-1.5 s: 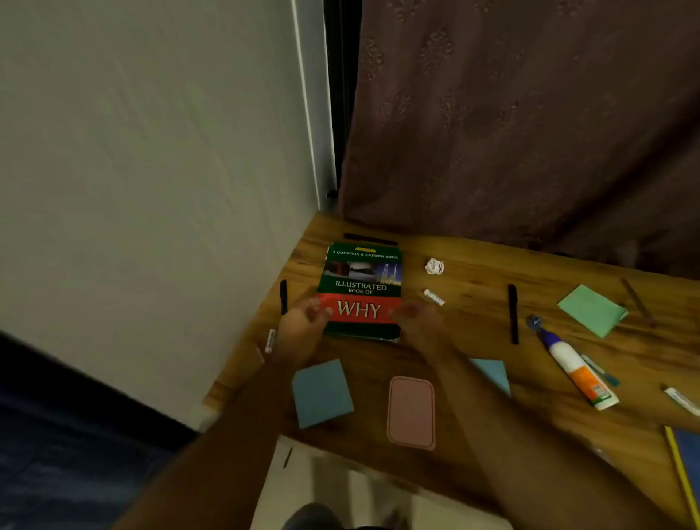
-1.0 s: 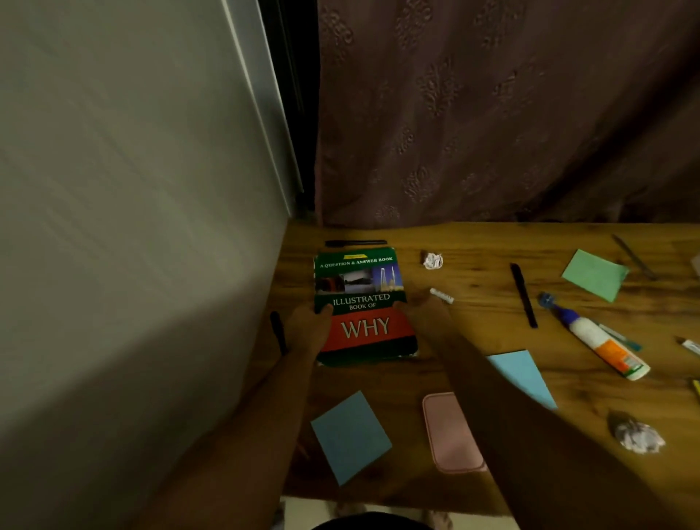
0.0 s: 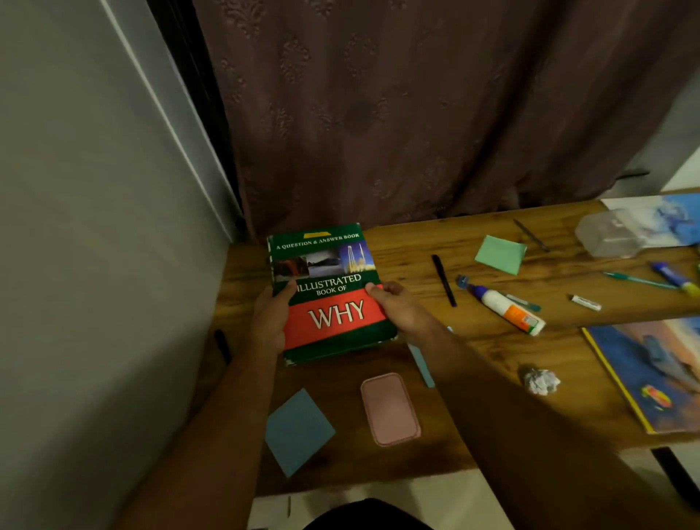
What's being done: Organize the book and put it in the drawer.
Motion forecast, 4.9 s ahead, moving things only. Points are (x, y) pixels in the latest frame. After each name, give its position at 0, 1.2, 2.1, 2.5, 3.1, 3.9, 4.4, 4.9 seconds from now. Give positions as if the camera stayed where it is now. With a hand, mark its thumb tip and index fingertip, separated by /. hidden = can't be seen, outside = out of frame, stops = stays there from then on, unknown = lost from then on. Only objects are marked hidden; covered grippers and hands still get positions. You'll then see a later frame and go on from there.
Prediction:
green and red Illustrated Book of Why: (329, 290) outside outside outside outside outside outside outside
blue picture notebook with yellow edge: (656, 369) (656, 369) (656, 369) (695, 381) outside outside outside outside
left hand: (297, 281)/(294, 284) (682, 303)/(669, 313) (697, 323)/(677, 320) outside/(680, 328) outside outside outside outside
right hand: (366, 285)/(369, 290) outside outside outside outside outside outside outside

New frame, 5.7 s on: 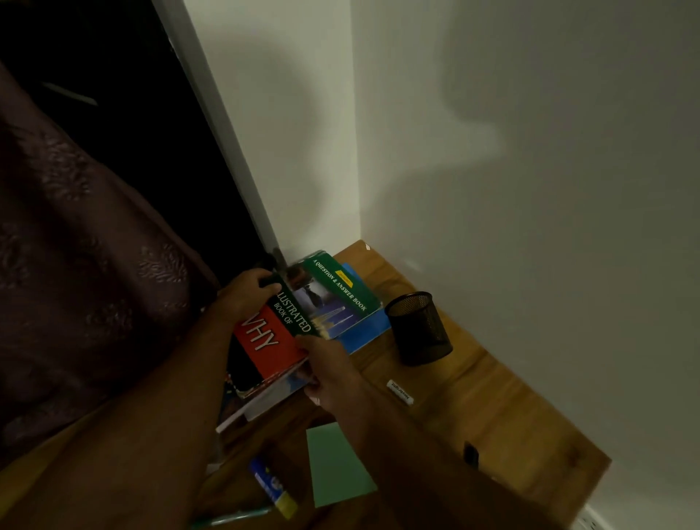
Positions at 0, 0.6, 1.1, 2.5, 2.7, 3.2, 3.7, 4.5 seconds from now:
green and red Illustrated Book of Why: (295, 319) (304, 318) (307, 324) (296, 295) (289, 269) (204, 298) (171, 497) outside
blue picture notebook with yellow edge: (243, 402) (257, 394) (256, 400) (233, 368) (224, 358) (174, 466) outside outside
blue and white notebook: (323, 362) (323, 362) (298, 357) (320, 241) (288, 221) hidden hidden hidden
left hand: (278, 285)/(273, 278) (291, 288)/(287, 281) (293, 292)/(288, 282) (285, 274)/(268, 259) (258, 255)/(238, 246) (138, 307)/(131, 301) outside/(72, 508) outside
right hand: (298, 343)/(303, 353) (315, 347)/(324, 354) (320, 357)/(323, 368) (316, 325)/(320, 339) (296, 302)/(305, 293) (236, 334)/(264, 306) (234, 525)/(256, 459) outside

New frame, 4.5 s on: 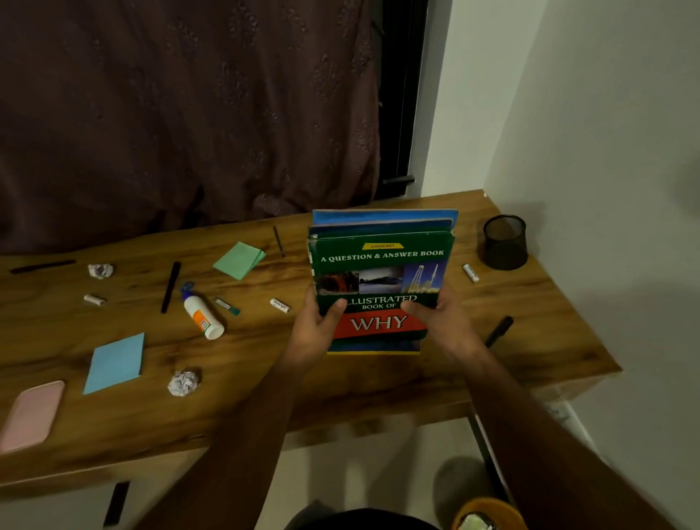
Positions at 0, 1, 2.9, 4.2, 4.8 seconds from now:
green and red Illustrated Book of Why: (377, 293) (374, 313) (323, 361) (325, 354) (325, 354)
blue picture notebook with yellow edge: (374, 344) (371, 245) (244, 371) stops
blue and white notebook: (384, 216) (369, 218) hidden hidden hidden
left hand: (345, 298)/(334, 279) (343, 322)/(333, 301) (338, 392)/(336, 396) (331, 459)/(341, 470) (290, 461)/(330, 462)
right hand: (401, 301)/(412, 281) (401, 315)/(405, 297) (322, 322)/(317, 312) (363, 421)/(362, 428) (461, 432)/(430, 454)

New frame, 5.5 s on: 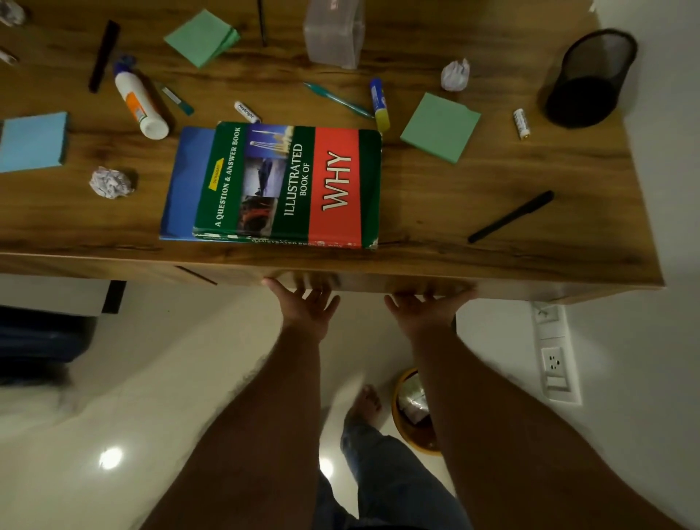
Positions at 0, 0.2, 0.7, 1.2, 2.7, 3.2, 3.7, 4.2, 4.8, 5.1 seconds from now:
wooden desk drawer: (383, 284) (383, 283) (383, 287) (380, 285) (388, 313) (387, 341) (391, 349) (388, 336) stops
left hand: (267, 274)/(311, 274) (268, 273)/(312, 273) (267, 276)/(311, 273) (260, 274)/(305, 262) (312, 364)/(320, 344) (307, 433)/(318, 408) (302, 464)/(306, 446) (284, 292)/(297, 294) (271, 219)/(275, 232) (276, 212)/(281, 232)
right hand: (472, 285)/(424, 281) (471, 283)/(422, 284) (471, 286)/(419, 277) (478, 285)/(432, 265) (348, 375)/(362, 356) (339, 445)/(356, 419) (330, 478)/(349, 443) (333, 318)/(343, 320) (267, 142)/(294, 132) (282, 159)/(299, 141)

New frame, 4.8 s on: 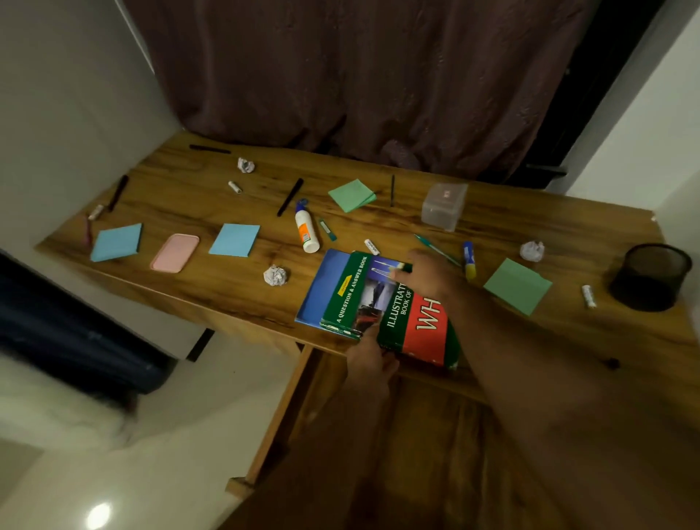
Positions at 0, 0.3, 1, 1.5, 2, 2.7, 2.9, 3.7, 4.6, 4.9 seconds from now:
green and red Illustrated Book of Why: (394, 310) (394, 309) (393, 300) (414, 258) (420, 284) (420, 285) (416, 299) (406, 462) outside (525, 522)
blue picture notebook with yellow edge: (323, 288) (322, 288) (332, 237) (427, 161) (430, 210) (432, 205) (427, 206) (366, 348) (401, 439) (486, 426)
blue and white notebook: hidden hidden hidden (432, 130) (435, 186) (438, 180) (430, 182) hidden hidden hidden
left hand: (382, 327)/(381, 337) (386, 323)/(385, 337) (376, 307)/(366, 308) (371, 265)/(366, 249) (384, 289)/(374, 271) (378, 296)/(370, 281) (376, 312)/(367, 297) (362, 495)/(369, 482) outside outside/(472, 514)
right hand: (389, 273)/(406, 268) (393, 285)/(406, 273) (403, 269)/(410, 281) (442, 255)/(446, 239) (446, 297)/(457, 286) (452, 291)/(460, 279) (454, 305)/(465, 293) (441, 435)/(447, 421) (488, 521)/(494, 510) (566, 519)/(569, 514)

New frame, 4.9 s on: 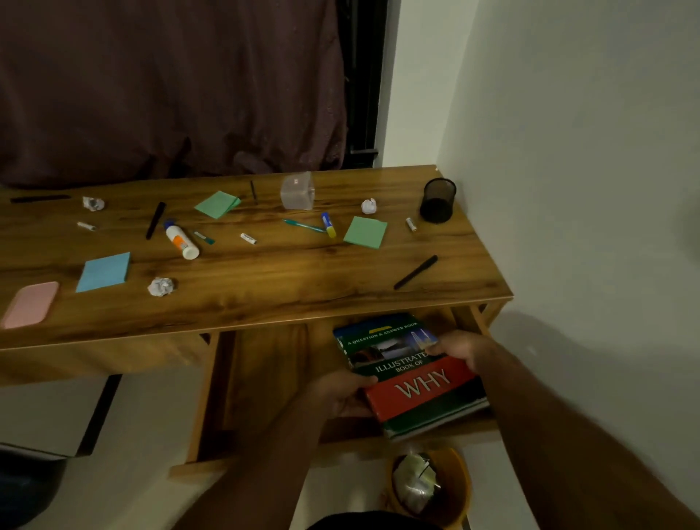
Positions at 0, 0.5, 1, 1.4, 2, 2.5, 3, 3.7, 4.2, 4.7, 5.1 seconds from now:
green and red Illustrated Book of Why: (407, 370) (425, 362) (421, 368) (422, 369) (427, 367) (431, 364) (433, 360) (433, 360) (433, 360) (433, 360) hidden
wooden desk drawer: (341, 388) (341, 388) (341, 388) (341, 388) (341, 388) (341, 388) (341, 388) (360, 382) (347, 380) (343, 340) (355, 322)
left hand: (379, 383)/(372, 381) (399, 363)/(392, 363) (399, 368)/(391, 367) (404, 373)/(392, 371) (405, 369)/(393, 371) (393, 360)/(389, 362) (375, 351)/(372, 350) (346, 454)/(347, 436) (333, 440)/(336, 412) (326, 356)/(324, 308) (318, 318)/(321, 282)
right hand: (425, 352)/(429, 351) (441, 335)/(446, 338) (450, 345)/(451, 343) (434, 349)/(456, 341) (432, 373)/(453, 352) (420, 373)/(433, 355) (385, 362)/(392, 357) (367, 464)/(351, 428) (350, 433)/(348, 394) (343, 369)/(340, 321) (346, 332)/(338, 301)

